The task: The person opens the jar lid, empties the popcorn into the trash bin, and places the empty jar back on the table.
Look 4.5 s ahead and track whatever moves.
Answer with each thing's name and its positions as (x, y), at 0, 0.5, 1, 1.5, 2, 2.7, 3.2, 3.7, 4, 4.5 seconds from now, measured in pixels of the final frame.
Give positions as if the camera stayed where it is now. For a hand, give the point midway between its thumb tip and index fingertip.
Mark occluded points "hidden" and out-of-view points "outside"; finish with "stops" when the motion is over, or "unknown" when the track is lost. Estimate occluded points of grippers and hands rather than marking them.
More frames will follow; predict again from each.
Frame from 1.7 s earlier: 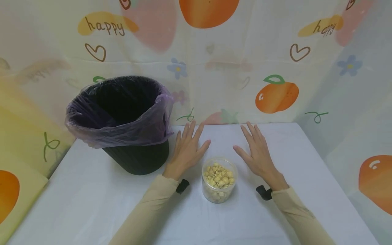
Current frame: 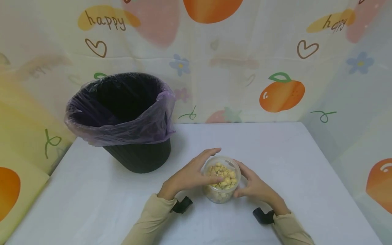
left hand: (219, 163) (219, 173) (219, 173) (219, 173) (222, 171) (220, 173) (223, 172) (225, 168) (223, 168) (220, 172)
right hand: (226, 173) (222, 179) (219, 179) (218, 178) (218, 177) (218, 178) (218, 177) (219, 176) (219, 175) (217, 179)

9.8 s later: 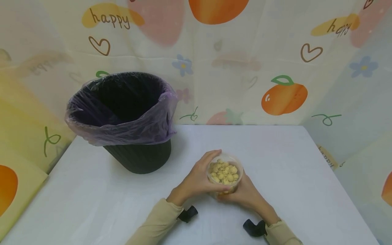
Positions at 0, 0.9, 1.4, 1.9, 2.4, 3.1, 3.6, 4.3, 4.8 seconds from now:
clear round jar lid: (225, 169) (227, 167) (222, 161) (215, 158) (197, 154) (196, 156) (195, 159) stops
left hand: (222, 169) (224, 164) (219, 159) (212, 154) (201, 146) (189, 146) (182, 147) (183, 143) (186, 138)

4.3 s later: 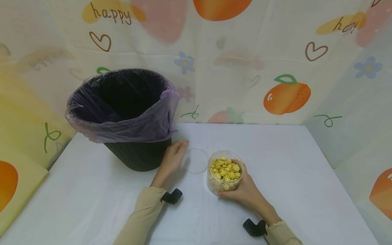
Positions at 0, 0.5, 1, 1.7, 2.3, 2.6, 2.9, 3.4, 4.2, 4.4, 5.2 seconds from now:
clear plastic jar: (225, 174) (225, 174) (225, 174) (224, 174) (225, 174) (225, 173) (225, 173) (225, 174) (225, 174) (225, 174) (218, 147)
yellow popcorn: (225, 171) (225, 171) (225, 171) (225, 171) (225, 171) (225, 171) (225, 171) (225, 171) (226, 171) (225, 171) (218, 146)
left hand: (183, 142) (187, 136) (181, 130) (152, 112) (102, 91) (89, 90) (78, 89) (77, 95) stops

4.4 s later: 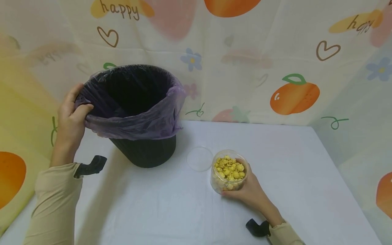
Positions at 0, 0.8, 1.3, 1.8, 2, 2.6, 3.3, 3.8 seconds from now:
clear plastic jar: (229, 173) (224, 146) (217, 123) (208, 94) (204, 85) (185, 65) (167, 61) (155, 68)
yellow popcorn: (230, 170) (224, 145) (217, 122) (209, 95) (206, 88) (191, 68) (165, 70) (155, 76)
right hand: (225, 174) (220, 149) (214, 126) (207, 100) (203, 92) (190, 71) (169, 62) (155, 55)

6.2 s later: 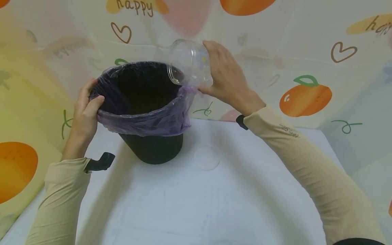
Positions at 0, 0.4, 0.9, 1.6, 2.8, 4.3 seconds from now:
clear plastic jar: (190, 64) (206, 77) (219, 92) (242, 124) (241, 154) (241, 156)
left hand: (95, 87) (95, 87) (95, 87) (94, 87) (96, 87) (143, 92)
right hand: (197, 68) (212, 79) (224, 98) (243, 127) (239, 157) (255, 133)

